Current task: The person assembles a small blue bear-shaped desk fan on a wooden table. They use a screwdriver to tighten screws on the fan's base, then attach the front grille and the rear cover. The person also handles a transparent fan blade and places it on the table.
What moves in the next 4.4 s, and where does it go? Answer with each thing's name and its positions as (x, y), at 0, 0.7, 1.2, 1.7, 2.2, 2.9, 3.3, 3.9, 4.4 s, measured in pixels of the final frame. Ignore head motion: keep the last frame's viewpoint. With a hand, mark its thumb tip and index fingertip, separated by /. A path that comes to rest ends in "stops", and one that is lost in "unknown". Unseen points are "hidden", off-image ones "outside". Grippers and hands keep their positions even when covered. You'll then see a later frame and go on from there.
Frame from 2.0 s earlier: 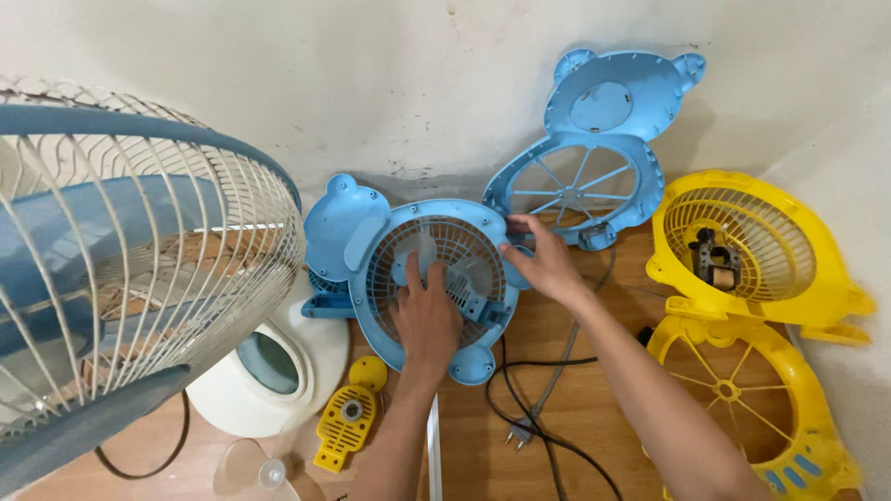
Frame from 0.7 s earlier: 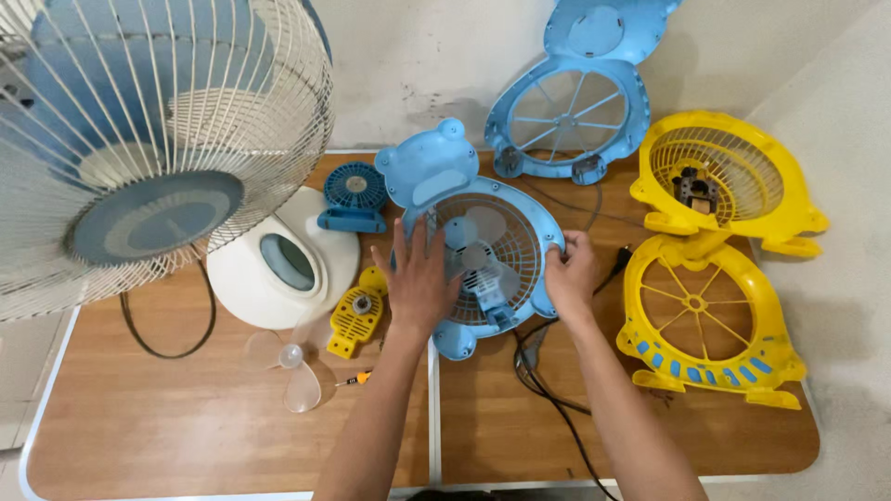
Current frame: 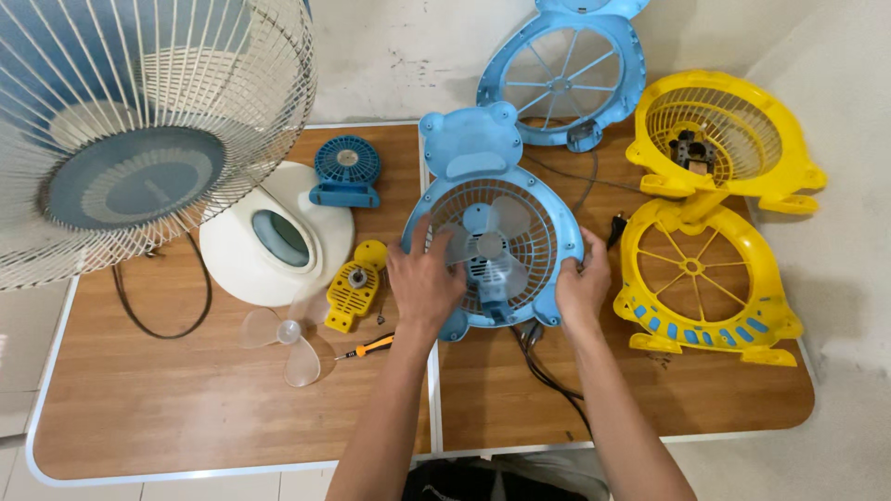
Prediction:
blue bear-shaped fan housing with motor: (487, 239) (498, 249) stops
transparent fan blade with grey hub: (489, 246) (498, 253) (507, 259) (503, 266) (500, 267) (502, 267) (507, 262) (471, 254) (355, 287)
left hand: (455, 264)/(449, 231) (468, 274)/(458, 236) (504, 280)/(495, 236) (502, 280)/(491, 256) (498, 277)/(489, 257) (496, 281)/(491, 257) (507, 274)/(498, 246) (476, 271)/(456, 242) (339, 318)/(308, 296)
right hand: (570, 259)/(579, 229) (574, 274)/(592, 245) (516, 273)/(525, 251) (518, 273)/(523, 269) (514, 278)/(519, 272) (513, 276)/(519, 271) (519, 269)/(524, 267) (485, 260)/(488, 259) (349, 308)/(355, 302)

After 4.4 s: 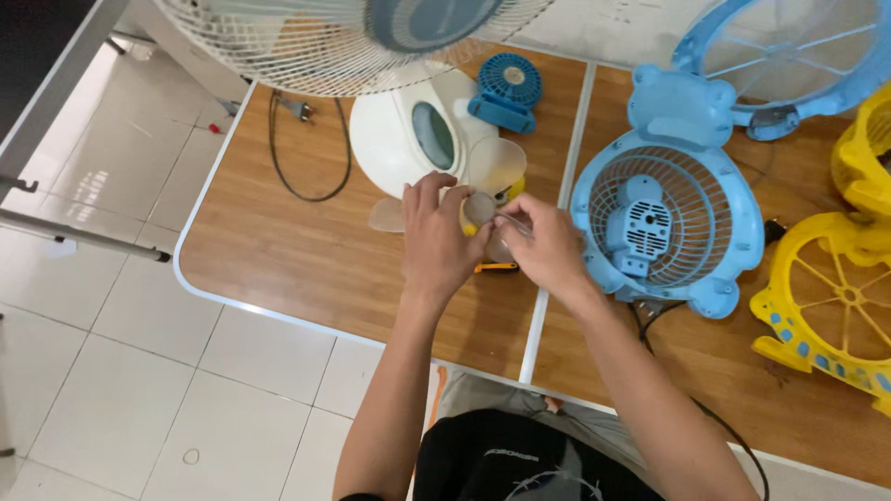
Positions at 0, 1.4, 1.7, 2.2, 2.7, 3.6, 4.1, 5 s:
blue bear-shaped fan housing with motor: (668, 209) (668, 209) (668, 209) (668, 209) (655, 222) (659, 238) (658, 238) (636, 250)
transparent fan blade with grey hub: (479, 209) (408, 243) (375, 268) stops
orange and black screwdriver: (493, 267) (493, 267) (493, 267) (493, 267) (493, 267) (532, 239) (561, 218) (648, 207)
left hand: (488, 226)/(469, 193) (395, 249)/(384, 208) (462, 234)/(461, 192) (601, 254)/(613, 225) (631, 298)/(609, 292) (521, 284)/(520, 266) (567, 229)/(565, 202) (657, 215)/(652, 186)
right hand: (497, 220)/(502, 216) (419, 270)/(416, 229) (476, 248)/(477, 215) (642, 267)/(648, 244) (645, 308)/(650, 318) (581, 284)/(582, 264) (666, 260)/(670, 240) (680, 264)/(658, 238)

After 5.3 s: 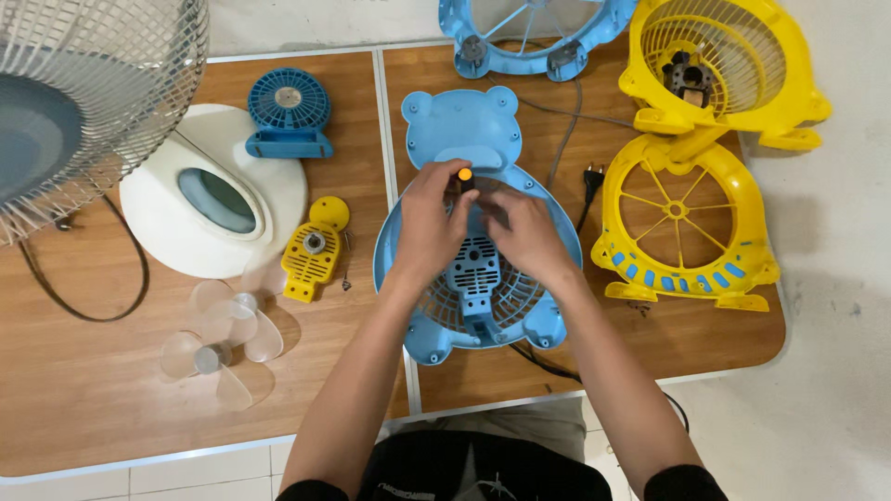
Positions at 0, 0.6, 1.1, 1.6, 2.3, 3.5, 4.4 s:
orange and black screwdriver: (465, 184) (473, 185) (475, 186) (473, 189) (483, 193) stops
left hand: (473, 193)/(465, 164) (473, 198)/(481, 167) (476, 191)/(479, 173) (491, 196)/(468, 187) (495, 202)/(486, 180) (491, 202)/(473, 181) (496, 205)/(471, 189)
right hand: (490, 219)/(477, 191) (478, 206)/(474, 191) stops

